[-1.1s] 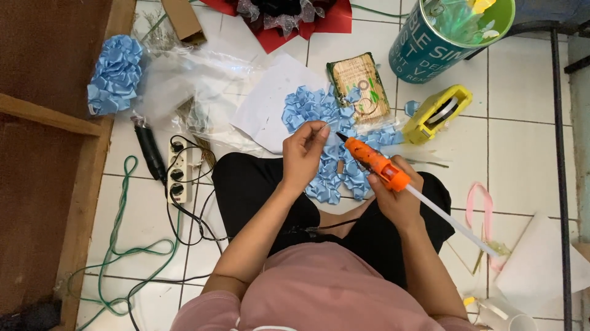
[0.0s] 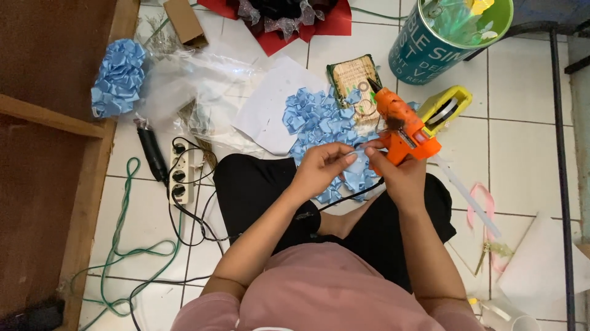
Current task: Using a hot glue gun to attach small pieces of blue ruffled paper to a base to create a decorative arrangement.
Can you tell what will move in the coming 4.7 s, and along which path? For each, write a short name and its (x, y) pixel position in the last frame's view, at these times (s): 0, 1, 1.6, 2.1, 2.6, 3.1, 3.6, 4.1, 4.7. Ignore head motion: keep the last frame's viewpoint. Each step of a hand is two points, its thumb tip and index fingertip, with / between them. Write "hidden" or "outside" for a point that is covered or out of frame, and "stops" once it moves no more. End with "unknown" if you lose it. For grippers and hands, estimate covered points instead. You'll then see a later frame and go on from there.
orange hot glue gun: (403, 125) (391, 128) (377, 172) (389, 142) (398, 128) (399, 127) (398, 129) (409, 132) (400, 141)
small blue ribbon piece: (359, 153) (352, 155) (341, 158) (350, 148) (343, 140) (352, 152) (357, 154) (361, 155) (360, 164)
left hand: (354, 158)/(356, 154) (349, 159)/(354, 159) (340, 145)/(344, 143) (346, 149)/(349, 141) (346, 146)/(341, 134) (336, 145)/(347, 146) (349, 155)/(348, 151) (336, 148)/(348, 158) (354, 159)/(355, 158)
right hand: (369, 153)/(383, 140) (363, 159)/(372, 142) (352, 176)/(358, 162) (351, 163)/(364, 156) (352, 158)/(374, 137) (363, 155)/(380, 141) (364, 159)/(379, 142) (373, 160)/(390, 144) (368, 166)/(384, 148)

